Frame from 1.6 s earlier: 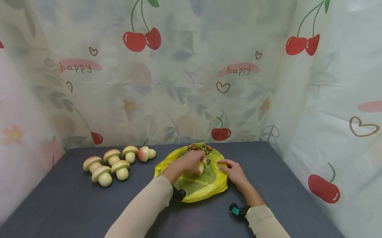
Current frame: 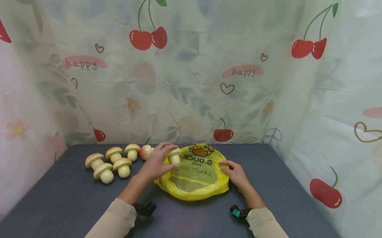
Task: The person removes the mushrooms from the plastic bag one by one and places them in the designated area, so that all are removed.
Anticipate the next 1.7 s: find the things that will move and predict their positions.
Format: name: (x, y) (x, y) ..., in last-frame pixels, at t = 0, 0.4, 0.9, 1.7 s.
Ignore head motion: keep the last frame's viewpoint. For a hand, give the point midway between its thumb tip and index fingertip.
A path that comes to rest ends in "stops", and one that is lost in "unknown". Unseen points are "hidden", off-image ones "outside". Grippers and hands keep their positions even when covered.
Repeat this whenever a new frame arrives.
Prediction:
cream toy mushroom: (174, 157) (159, 158) (148, 164) (142, 168)
left hand: (179, 155) (164, 157) (152, 160) (148, 164)

